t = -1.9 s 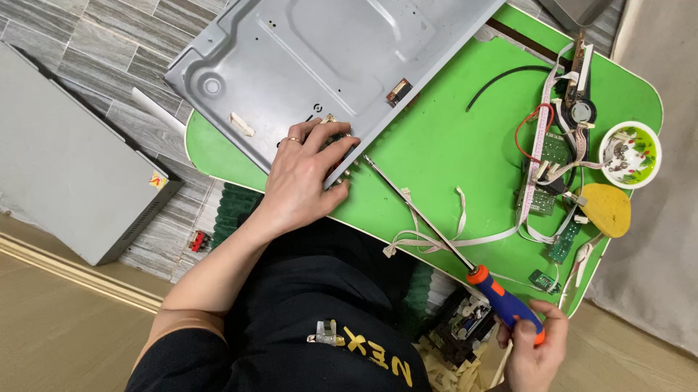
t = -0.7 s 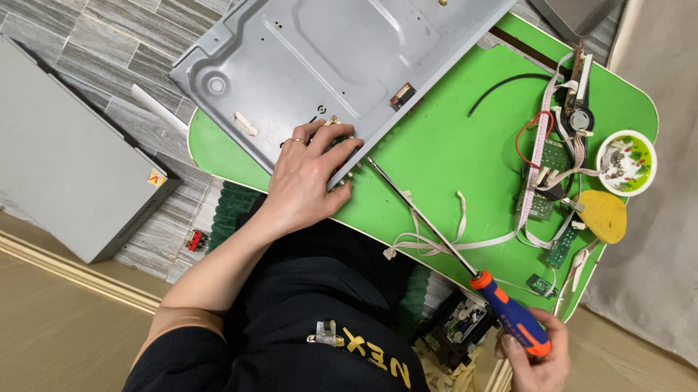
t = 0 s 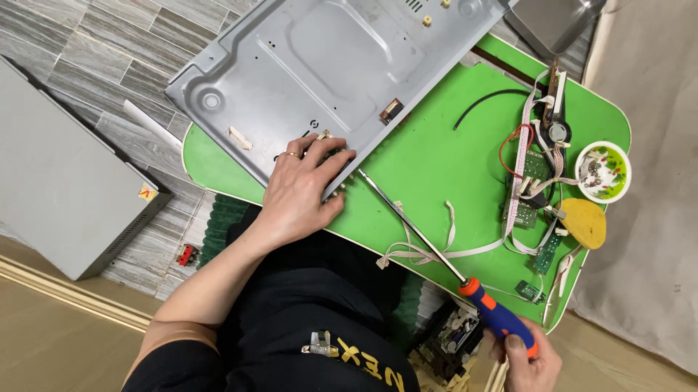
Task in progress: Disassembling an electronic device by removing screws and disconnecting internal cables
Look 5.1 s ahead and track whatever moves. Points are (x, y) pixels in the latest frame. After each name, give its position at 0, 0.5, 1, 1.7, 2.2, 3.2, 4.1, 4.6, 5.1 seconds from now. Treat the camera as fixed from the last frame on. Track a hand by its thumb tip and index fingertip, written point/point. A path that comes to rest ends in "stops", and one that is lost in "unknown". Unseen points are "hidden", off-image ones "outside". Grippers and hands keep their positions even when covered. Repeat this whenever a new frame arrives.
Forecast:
blue and orange screwdriver: (461, 279) (457, 280) (461, 271) (459, 274) (466, 268) (468, 267) (469, 264) (471, 264) (464, 273)
right hand: (512, 332)/(507, 318) (479, 336)/(506, 314) (478, 323)/(515, 304) (500, 318)/(505, 307) (513, 313)/(524, 301) (499, 315)/(524, 304) (509, 308)/(521, 298) (520, 305)/(521, 299) (484, 315)/(505, 300)

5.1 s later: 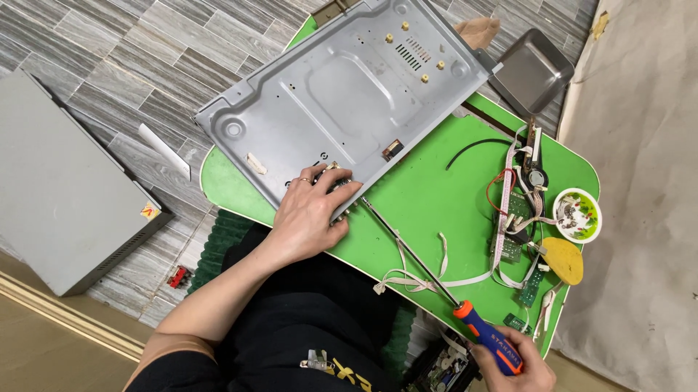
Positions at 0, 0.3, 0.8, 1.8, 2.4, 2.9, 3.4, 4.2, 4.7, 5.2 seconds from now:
blue and orange screwdriver: (456, 303) (455, 303) (446, 309) (450, 303) (456, 298) (456, 296) (453, 302) (449, 305) (459, 316) (504, 293)
right hand: (474, 344)/(494, 330) (468, 344)/(490, 325) (471, 350)/(470, 332) (482, 332)/(476, 318) (467, 330)/(487, 317) (470, 325)/(487, 311) (472, 332)/(480, 316) (477, 332)/(466, 323) (487, 349)/(482, 339) (507, 345)/(514, 328)

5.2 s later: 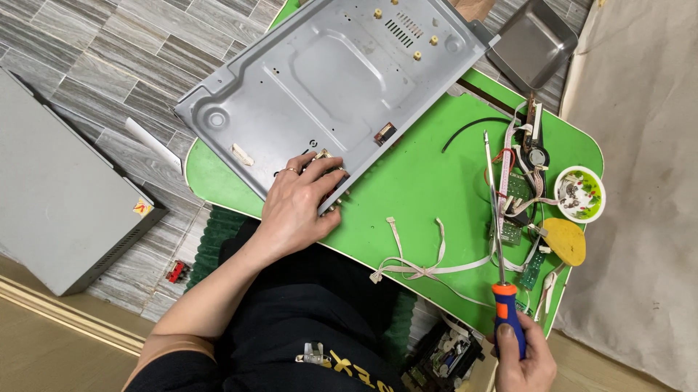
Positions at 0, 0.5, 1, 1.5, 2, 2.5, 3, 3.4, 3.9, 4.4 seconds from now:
blue and orange screwdriver: (503, 278) (491, 264) (483, 252) (474, 235) stops
left hand: (332, 210)/(343, 174) (332, 211)/(343, 174) (331, 211)/(341, 175) (329, 212)/(337, 174) (329, 210)/(340, 173) (331, 213)/(343, 174) (345, 211)/(349, 166) (347, 213)/(347, 164) (333, 202)/(337, 163) (317, 185)/(325, 158)
right hand: (506, 330)/(513, 313) (494, 310)/(500, 299) (486, 297)/(491, 288) (468, 277)/(482, 274) (447, 270)/(476, 266) (562, 270)/(572, 268) (591, 201)/(590, 194) (582, 204)/(580, 199) (584, 204)/(581, 196) (593, 212)/(584, 202)

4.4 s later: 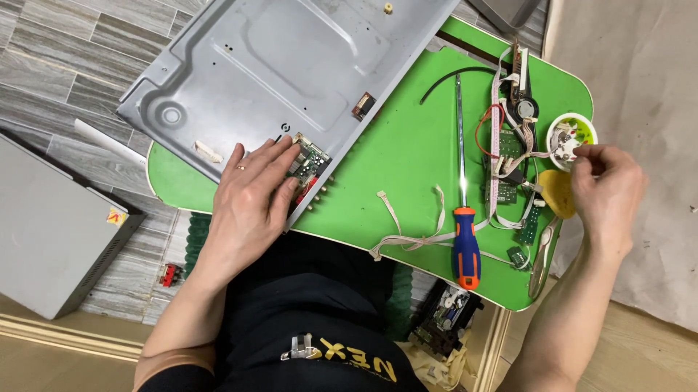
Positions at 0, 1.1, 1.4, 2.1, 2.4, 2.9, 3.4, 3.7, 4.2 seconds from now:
left hand: (295, 180)/(299, 147) (403, 283)/(410, 278) (401, 261)/(404, 262) (386, 238)/(391, 235) (387, 233)/(388, 234) (399, 226)/(401, 223) (405, 219)/(403, 221) (409, 212)/(404, 218) (407, 223)/(410, 219)
right hand: (586, 163)/(576, 153) (397, 285)/(411, 283) (402, 272)/(422, 267) (548, 256)/(551, 251) (544, 223)/(548, 211) (566, 149)/(565, 141) (532, 135)/(532, 122) (523, 147)/(527, 130) (435, 242)/(434, 235)

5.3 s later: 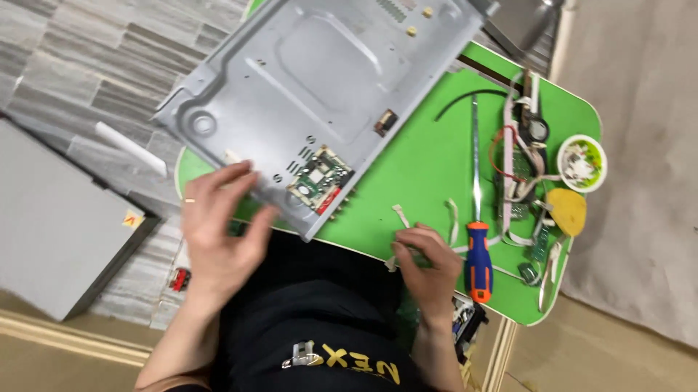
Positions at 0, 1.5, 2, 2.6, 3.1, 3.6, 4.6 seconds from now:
grey metal device chassis with circuit board: (325, 81) (319, 77) (315, 80) (310, 84) (311, 72) (313, 72) (308, 91)
left hand: (273, 203)/(255, 177) (306, 195)/(334, 161) (313, 204)/(327, 155) (330, 176)/(326, 168) (306, 148)/(292, 148) (311, 161)/(305, 152) (342, 177)/(338, 153)
right hand: (394, 243)/(396, 238) (444, 263)/(447, 257) (488, 273)/(491, 264) (511, 280)/(516, 269) (512, 275)/(517, 267) (529, 278)/(536, 275) (519, 282)/(525, 275)

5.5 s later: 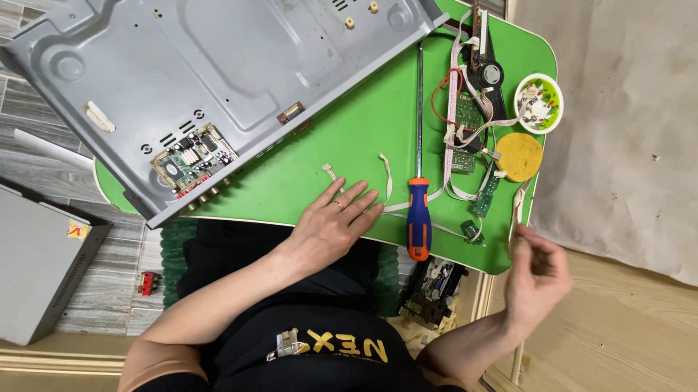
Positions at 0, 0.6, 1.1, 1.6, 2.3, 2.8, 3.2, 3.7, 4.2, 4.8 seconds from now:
left hand: (374, 223)/(382, 209) (376, 223)/(382, 209) (376, 224)/(383, 209) (351, 212)/(380, 198) (373, 207)/(385, 196) (404, 259)/(414, 246) (395, 280)/(403, 274) (376, 256)/(378, 253) (374, 251)/(368, 248) (357, 231)/(356, 230)
right hand: (515, 239)/(523, 238) (453, 267)/(470, 250) (425, 258)/(432, 255) (595, 238)/(602, 239) (499, 212)/(502, 207) (510, 296)/(510, 302) (391, 278)/(419, 276) (420, 265)/(458, 246) (417, 265)/(446, 247) (409, 280)/(450, 263)

